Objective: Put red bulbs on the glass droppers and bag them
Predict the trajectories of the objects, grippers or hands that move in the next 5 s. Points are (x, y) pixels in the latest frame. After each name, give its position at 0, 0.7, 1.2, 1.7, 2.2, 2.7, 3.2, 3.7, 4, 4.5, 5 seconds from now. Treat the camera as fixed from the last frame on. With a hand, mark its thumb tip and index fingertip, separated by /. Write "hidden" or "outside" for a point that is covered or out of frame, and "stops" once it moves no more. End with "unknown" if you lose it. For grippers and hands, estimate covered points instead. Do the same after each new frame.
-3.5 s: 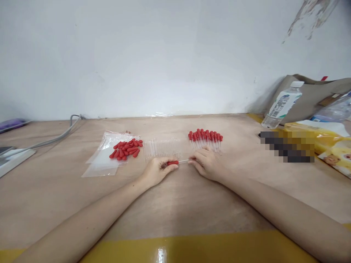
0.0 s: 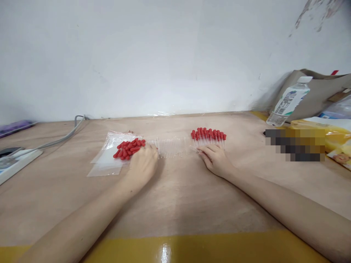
red rubber bulb: hidden (180, 157) (179, 158) (182, 163) (180, 163) (180, 168) (188, 155) (190, 137) stops
glass dropper tube: (194, 151) (191, 157) (189, 162) (189, 163) (191, 160) (190, 165) (197, 157) (194, 144) stops
left hand: (151, 155)/(154, 157) (177, 159)/(182, 157) (181, 161)/(183, 162) (184, 164)/(184, 165) (185, 164)/(185, 160) (186, 169)/(186, 165) (182, 164)/(182, 157) (184, 168)/(177, 169) (184, 168)/(180, 166) (181, 165)/(180, 163) (139, 147)/(137, 147)
right hand: (202, 153)/(197, 151) (197, 160)/(196, 160) (194, 165)/(193, 167) (194, 165)/(192, 167) (197, 162)/(195, 162) (194, 164)/(192, 167) (200, 157)/(201, 162) (190, 140)/(194, 143) (189, 140)/(192, 142) (188, 143)/(189, 145) (196, 147)/(195, 147)

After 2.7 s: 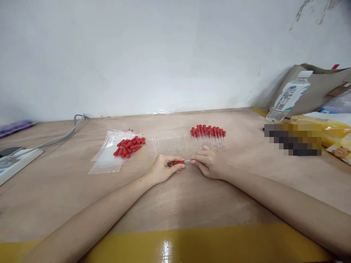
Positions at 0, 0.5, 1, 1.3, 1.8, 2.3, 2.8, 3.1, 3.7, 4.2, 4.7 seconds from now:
red rubber bulb: (178, 162) (186, 149) (189, 133) stops
glass dropper tube: (189, 161) (196, 153) (194, 141) stops
red rubber bulb: hidden hidden hidden hidden hidden hidden hidden (176, 154) (176, 155) (177, 159) (176, 161)
glass dropper tube: hidden hidden hidden hidden hidden (193, 143) (191, 148) (189, 150) (186, 156) (188, 157) (188, 160)
left hand: (185, 166)/(185, 162) (181, 161)/(182, 154) (183, 165)/(176, 166) (183, 165)/(179, 163) (181, 162)/(180, 160) (138, 145)/(137, 145) (144, 139)/(145, 139) (176, 154)/(178, 150) (180, 157)/(181, 158) (182, 161)/(183, 160) (182, 164)/(183, 162)
right hand: (193, 161)/(192, 164) (199, 153)/(200, 158) (190, 137)/(193, 140) (188, 137)/(191, 140) (187, 140)/(189, 142) (195, 144)/(195, 144) (197, 151)/(195, 151) (196, 154)/(193, 154) (192, 158)/(189, 159) (195, 157)/(190, 156) (195, 159)/(191, 161)

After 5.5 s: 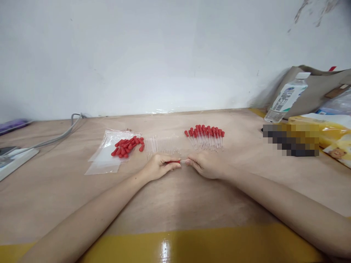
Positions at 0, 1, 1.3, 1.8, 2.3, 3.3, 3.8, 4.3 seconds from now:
red rubber bulb: (175, 161) (194, 129) hidden hidden hidden hidden hidden hidden
glass dropper tube: (186, 161) (198, 139) hidden hidden hidden hidden hidden hidden
glass dropper tube: hidden hidden hidden hidden (185, 149) (186, 158) stops
left hand: (180, 166)/(183, 162) (177, 162)/(179, 162) (177, 162)/(178, 162) (151, 146)/(151, 145) (139, 147)/(143, 141) (178, 160)/(181, 159) (180, 162)/(180, 159) (180, 164)/(180, 161)
right hand: (187, 161)/(193, 167) (196, 135)/(198, 138) (187, 136)/(190, 140) (180, 144)/(181, 144) (192, 150)/(189, 149) (191, 158)/(184, 158) (192, 158)/(187, 157) (190, 159)/(189, 161)

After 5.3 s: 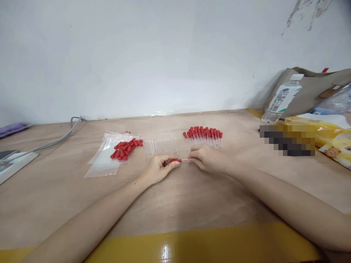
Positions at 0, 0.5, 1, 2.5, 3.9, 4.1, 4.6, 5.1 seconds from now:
red rubber bulb: (175, 161) (202, 130) hidden hidden hidden hidden hidden hidden
glass dropper tube: (187, 159) (208, 139) hidden hidden hidden hidden hidden hidden
stack of clear zip bags: (106, 156) (106, 156) (106, 156) (106, 156) (121, 150) (125, 151) (129, 152) (129, 151)
pile of red rubber bulbs: (126, 149) (126, 149) (126, 149) (126, 149) (143, 144) (147, 143) (148, 146) (149, 147)
row of glass dropper tubes: (161, 148) (161, 148) (161, 148) (169, 146) stops
left hand: (178, 162)/(179, 159) (178, 165)/(179, 163) (178, 165)/(179, 164) (177, 150)/(171, 142) (151, 141)/(150, 139) (152, 139)/(151, 138) (157, 144)/(154, 141) (152, 166)/(157, 139)
right hand: (191, 158)/(193, 163) (206, 134)/(211, 142) (197, 139)/(202, 144) unknown

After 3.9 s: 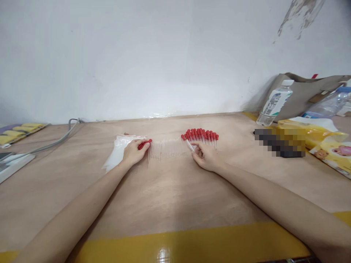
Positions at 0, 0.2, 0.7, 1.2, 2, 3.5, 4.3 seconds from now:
red rubber bulb: hidden hidden hidden hidden (155, 149) (169, 162) (168, 163)
glass dropper tube: (190, 146) (191, 146) (190, 147) (189, 148) (189, 147) (178, 162) (180, 161)
stack of clear zip bags: (120, 152) (123, 153) (127, 154) (127, 153) (123, 156) stops
left hand: (149, 143)/(148, 141) (149, 141)/(149, 140) (155, 146)/(152, 143) (150, 168)/(155, 141) (159, 149)/(158, 147) (172, 164)/(173, 164) (174, 166)/(174, 162)
right hand: (194, 154)/(191, 145) (195, 154)/(191, 146) (194, 154)/(191, 147) (194, 154)/(189, 148) (194, 154)/(188, 148) (183, 163)/(178, 165) (186, 162)/(184, 162)

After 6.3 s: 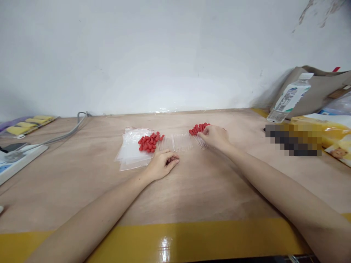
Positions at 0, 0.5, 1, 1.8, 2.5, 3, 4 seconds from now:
red rubber bulb: hidden hidden hidden (167, 134) (175, 154) (178, 160) (176, 159)
glass dropper tube: hidden hidden (193, 142) (188, 153) (187, 154) (187, 160) (187, 158)
left hand: (177, 160)/(179, 160) (177, 161)/(180, 160) (160, 140)/(159, 138) (166, 137)/(166, 138) (179, 156)/(180, 154) (181, 160)/(183, 162) (181, 162)/(181, 160)
right hand: (200, 133)/(204, 137) (188, 138)/(190, 136) (193, 142)/(194, 144) (195, 155)/(191, 154) (192, 157)/(190, 157) (192, 159)/(188, 160) (191, 158)/(189, 160)

